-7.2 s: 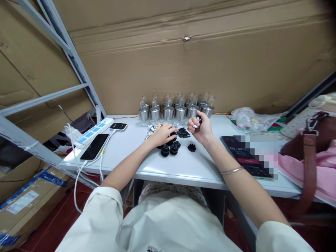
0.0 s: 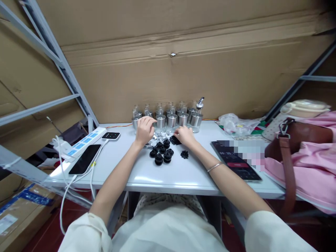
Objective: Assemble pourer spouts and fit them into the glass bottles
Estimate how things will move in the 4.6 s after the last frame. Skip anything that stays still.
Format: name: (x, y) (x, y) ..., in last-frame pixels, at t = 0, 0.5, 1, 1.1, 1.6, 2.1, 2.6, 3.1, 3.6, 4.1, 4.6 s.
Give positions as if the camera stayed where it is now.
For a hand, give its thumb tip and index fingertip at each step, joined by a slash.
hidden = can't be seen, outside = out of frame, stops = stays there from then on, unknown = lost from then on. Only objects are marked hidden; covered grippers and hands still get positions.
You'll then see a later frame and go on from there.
left hand: (151, 126)/(157, 124) (158, 127)/(161, 126) (169, 134)/(170, 126) (171, 136)/(171, 127) (171, 135)/(168, 129) (164, 133)/(166, 131) (168, 134)/(168, 132) (168, 134)/(168, 132) (168, 134)/(168, 132) (169, 135)/(169, 133) (169, 136)/(169, 133)
right hand: (174, 134)/(175, 136) (176, 128)/(175, 130) (171, 131)/(171, 133) (171, 132)/(172, 135) (181, 137)/(182, 139) (182, 152)/(182, 152) (179, 148)/(178, 149) (178, 150)/(178, 150) (174, 144)/(176, 144) (176, 129)/(180, 130) (176, 128)/(175, 127)

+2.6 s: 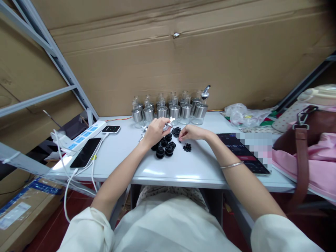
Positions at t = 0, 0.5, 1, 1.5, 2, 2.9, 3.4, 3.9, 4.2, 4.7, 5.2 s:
silver pourer spout top: (170, 122) (171, 122) (171, 123) (173, 124) (173, 124) (182, 115) (180, 122) (176, 127) (181, 117) (178, 117) (177, 119)
black ribbed round stopper: hidden hidden hidden hidden hidden hidden (168, 135) (169, 132) (173, 125) stops
left hand: (170, 126)/(170, 124) (170, 126)/(170, 124) (169, 126)/(170, 124) (171, 128)/(171, 126) (171, 129)/(171, 125) (171, 130)/(172, 127) (169, 136)/(169, 133) (169, 134)/(169, 131) (172, 128)/(168, 125) (172, 125)/(166, 124) (175, 129)/(175, 118)
right hand: (181, 141)/(181, 142) (180, 143)/(180, 143) (176, 137)/(178, 137) (179, 120)/(182, 122) (178, 119)/(177, 119) (187, 106)/(181, 114) (182, 111)/(180, 118) (178, 117)/(175, 122) (184, 109)/(180, 114) (181, 113)/(178, 115) (181, 114)/(177, 117)

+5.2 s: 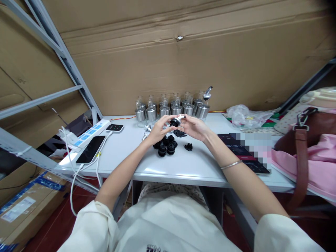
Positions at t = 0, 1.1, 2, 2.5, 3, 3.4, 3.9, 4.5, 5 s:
silver pourer spout top: (179, 118) (173, 116) (173, 121) (173, 122) (173, 125) (173, 126) (174, 123) (170, 125) (171, 127)
black ribbed round stopper: (175, 122) (170, 117) (173, 124) (172, 124) (173, 127) (173, 128) (172, 125) (168, 128) (169, 129)
left hand: (177, 128)/(177, 117) (171, 116)/(169, 113) (171, 127)/(173, 119) (171, 128)/(173, 118) (171, 131)/(172, 123) (172, 132)/(170, 126) (173, 126)/(175, 119) (169, 130)/(171, 123) (170, 132)/(171, 123)
right hand: (183, 114)/(179, 116) (176, 114)/(177, 117) (177, 128)/(174, 121) (176, 128)/(172, 119) (176, 129)/(173, 123) (176, 129)/(174, 125) (176, 128)/(174, 123) (187, 131)/(187, 135) (185, 132)/(186, 137)

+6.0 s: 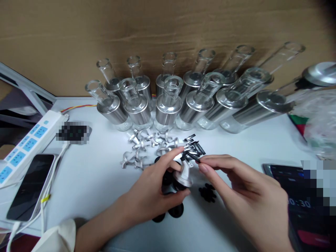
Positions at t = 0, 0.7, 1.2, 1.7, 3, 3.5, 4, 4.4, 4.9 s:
silver pourer spout top: (183, 176) (178, 173) (175, 174) (179, 184) (181, 182) (235, 187) (311, 51) (300, 40) (270, 67)
black ribbed round stopper: (178, 184) (173, 181) (170, 182) hidden hidden hidden hidden hidden hidden
black spout lever: (194, 157) (187, 159) (186, 161) (191, 177) (192, 174) hidden hidden hidden hidden
left hand: (184, 189)/(186, 147) (174, 182)/(186, 147) (169, 182)/(185, 156) (169, 194)/(188, 165) (172, 189)/(195, 165) unknown
right hand: (204, 167)/(201, 169) (196, 170)/(193, 170) (189, 176)/(189, 175) (190, 179)/(177, 176) (189, 178)/(174, 170) unknown

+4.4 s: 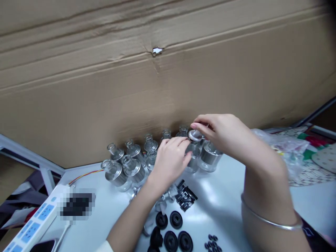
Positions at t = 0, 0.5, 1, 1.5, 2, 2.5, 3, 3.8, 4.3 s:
silver pourer spout top: (195, 134) (196, 139) (196, 144) stops
silver pourer spout top: hidden hidden hidden hidden hidden hidden (174, 205) (180, 202) (180, 225)
left hand: (190, 150)/(191, 144) (197, 148)/(192, 137) (198, 149)/(190, 143) (196, 148)/(192, 143) (191, 148)/(192, 140) (166, 192)/(172, 193) (146, 211)/(152, 217) (156, 219)/(162, 220) (178, 239)/(175, 235)
right hand: (193, 125)/(193, 133) (191, 128)/(194, 138) (190, 133)/(195, 141) (192, 133)/(197, 142) (196, 144)/(200, 154) (185, 196)/(179, 193) (180, 211)/(171, 205) (181, 205)/(185, 198) (184, 225)/(186, 220)

